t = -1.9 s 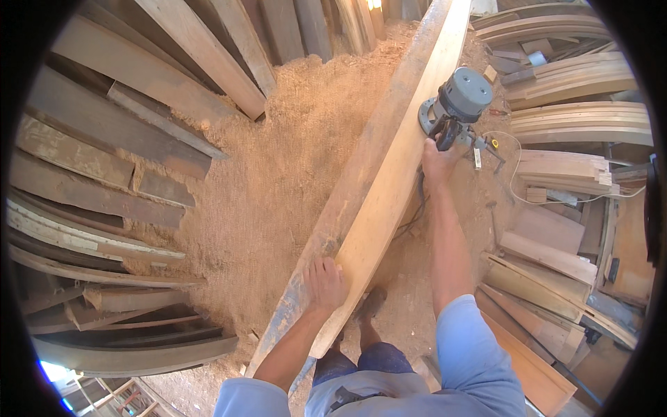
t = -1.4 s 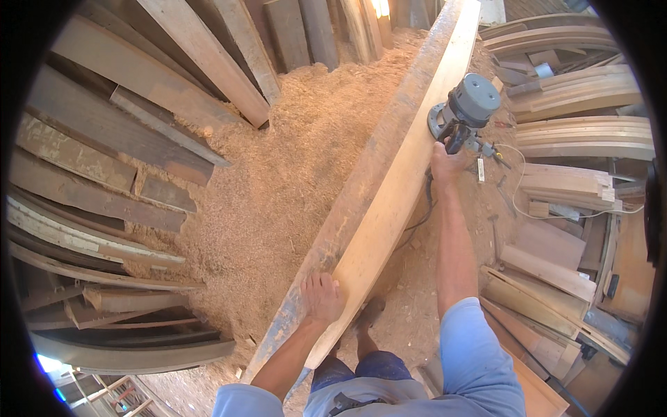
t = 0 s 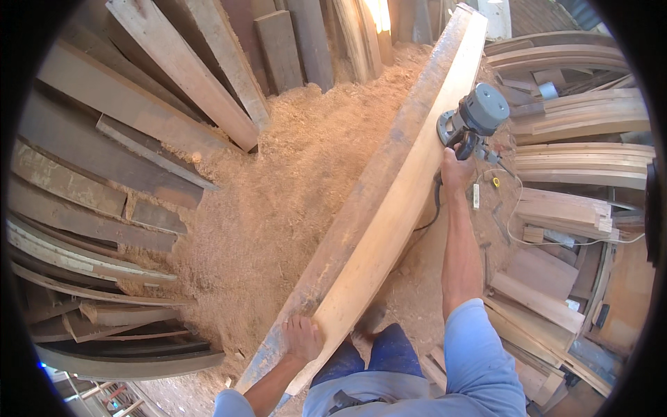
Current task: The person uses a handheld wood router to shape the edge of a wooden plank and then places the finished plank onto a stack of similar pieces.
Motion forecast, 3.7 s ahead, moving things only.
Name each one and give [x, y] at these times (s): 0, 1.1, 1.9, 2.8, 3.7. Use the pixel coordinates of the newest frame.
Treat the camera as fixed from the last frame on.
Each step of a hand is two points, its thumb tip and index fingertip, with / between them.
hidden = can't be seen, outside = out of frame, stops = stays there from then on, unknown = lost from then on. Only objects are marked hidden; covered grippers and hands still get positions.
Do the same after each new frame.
grey handheld wood router: [475, 119] [481, 98] [485, 78] [487, 65] [490, 56]
long pale wooden plank: [404, 200] [417, 174] [433, 142] [439, 128] [440, 121]
left hand: [316, 329]/[309, 325] [369, 248]/[359, 245] [395, 201]/[386, 198] [388, 206]/[381, 202] [384, 216]/[377, 209]
right hand: [449, 148]/[453, 146] [458, 125]/[461, 123] [466, 102]/[469, 102] [470, 86]/[473, 85] [474, 75]/[477, 73]

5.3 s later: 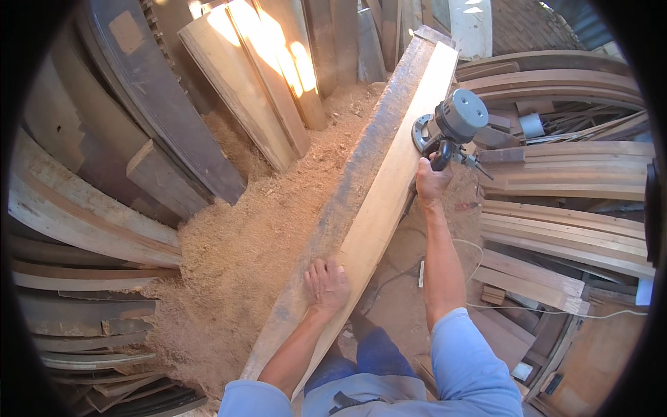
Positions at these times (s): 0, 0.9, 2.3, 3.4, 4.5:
grey handheld wood router: [452, 125] [457, 109] [465, 82] [466, 64] [448, 256]
long pale wooden plank: [384, 203] [392, 187] [403, 161] [406, 149] [400, 158]
left hand: [341, 272]/[332, 261] [367, 226]/[356, 214] [373, 215]/[364, 210] [369, 218]/[360, 214] [378, 223]/[352, 195]
right hand: [425, 160]/[430, 156] [430, 141]/[434, 138] [444, 108]/[446, 108] [450, 85]/[452, 82] [449, 260]/[448, 266]

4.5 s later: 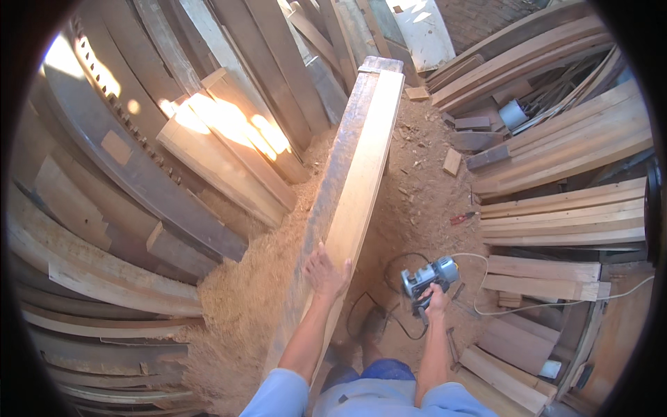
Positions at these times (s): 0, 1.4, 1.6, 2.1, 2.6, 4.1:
grey handheld wood router: [430, 278] [386, 325] [375, 337] [377, 354] [393, 368] outside
long pale wooden plank: [356, 203] [311, 292] [305, 302] [301, 324] [279, 372] [281, 404]
left hand: [347, 264]/[318, 244] [286, 371]/[285, 359] [285, 373]/[285, 359] [276, 406]/[266, 389] [271, 415]/[265, 408] [298, 413]/[277, 397]
right hand: [433, 282]/[432, 288] [391, 332]/[391, 339] [385, 345]/[385, 351] [386, 356]/[388, 360] [397, 367]/[399, 370] outside

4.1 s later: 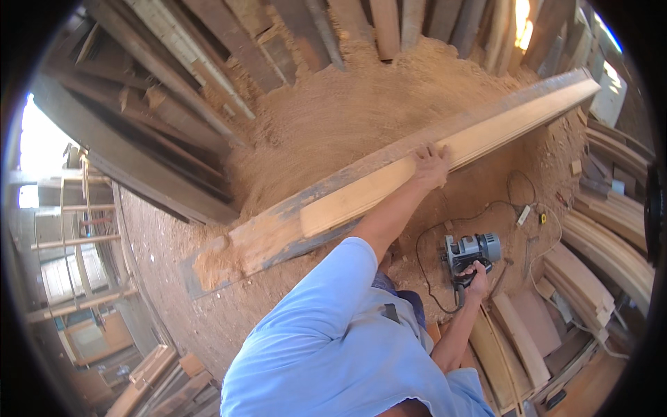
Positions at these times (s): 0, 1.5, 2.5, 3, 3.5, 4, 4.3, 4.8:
grey handheld wood router: [471, 253] [398, 258] [361, 243] [367, 241] [375, 236] [413, 214] [436, 201] [477, 179]
long pale wooden plank: [438, 157] [427, 179] [414, 184] [412, 183] [418, 183] [426, 174] stops
left hand: [444, 181]/[444, 146] [347, 202]/[346, 196] [353, 207]/[351, 197] [355, 208]/[349, 200] [354, 208]/[350, 199] [355, 207]/[350, 199] [359, 206]/[354, 197] [391, 189]/[385, 181]
right hand: [477, 261]/[476, 267] [355, 288]/[369, 281] [305, 249]/[319, 249] [313, 247]/[324, 249] [320, 244]/[328, 247] [356, 225]/[364, 227] [383, 214]/[391, 214] [427, 190]/[437, 191]

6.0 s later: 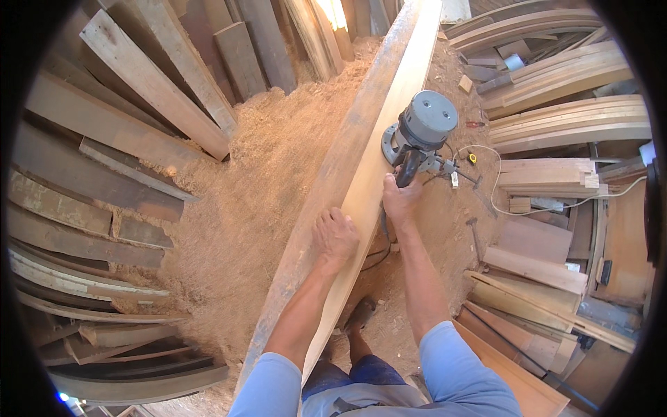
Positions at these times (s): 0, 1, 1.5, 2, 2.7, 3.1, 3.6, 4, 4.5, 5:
grey handheld wood router: [421, 129] [437, 61] [441, 37] [444, 25] [447, 11] [448, 1] [450, 0] [460, 1] [476, 77] [464, 109]
long pale wooden plank: [369, 182] [396, 110] [409, 75] [411, 63] [424, 34] [427, 28] [428, 26] [428, 24] [430, 25] [435, 30]
left hand: [349, 220]/[337, 216] [361, 186]/[352, 182] [386, 111]/[378, 110] [383, 120]/[376, 117] [415, 50]/[409, 49] [414, 52]/[408, 49] [412, 52]/[407, 50] [407, 51]/[401, 50] [403, 48]/[398, 49] [398, 43]/[385, 46]
right hand: [390, 175]/[398, 169] [416, 94]/[421, 90] [423, 62]/[427, 60] [429, 47]/[433, 43] [436, 30]/[439, 29] [439, 16]/[441, 15] [441, 15]/[443, 13] [461, 14]/[461, 14] [475, 79]/[476, 80] [469, 114]/[469, 113]

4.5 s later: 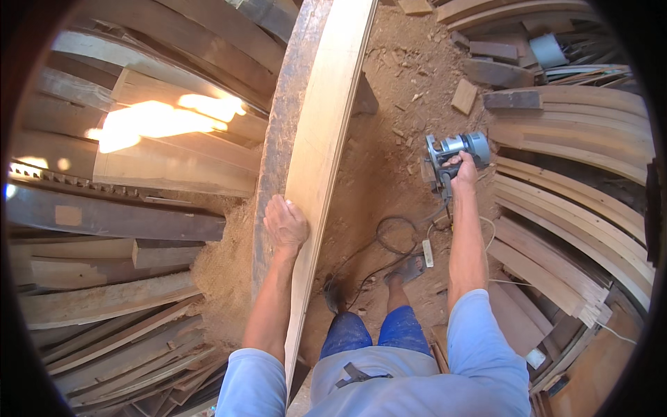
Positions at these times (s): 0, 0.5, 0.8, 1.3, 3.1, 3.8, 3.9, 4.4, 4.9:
grey handheld wood router: [457, 155] [445, 176] [442, 180] [437, 188] stops
long pale wooden plank: [316, 151] [322, 178] [318, 180] [324, 189] [324, 189] [324, 189] [324, 189] [324, 189] [303, 190]
white power strip: [427, 253] [427, 253] [427, 253] [427, 253] [399, 274] [390, 267] [399, 277] [433, 323] hidden
black power plug with cord: hidden hidden hidden hidden [406, 301] [429, 320] [444, 318] [463, 292] [463, 292]
left hand: [290, 203]/[285, 203] [278, 201]/[269, 197] [262, 198]/[256, 192] [252, 193]/[250, 191] [424, 292]/[422, 275] [424, 288]/[423, 269] [424, 298]/[429, 279] [385, 259]/[390, 237] [301, 237]/[288, 209]
right hand: [460, 148]/[460, 154] [455, 174]/[454, 178] [443, 193]/[441, 193] [417, 255]/[419, 257] [415, 308]/[408, 306] [434, 330]/[436, 331] [445, 322]/[453, 321] [449, 314]/[453, 309] [430, 254]/[437, 250]

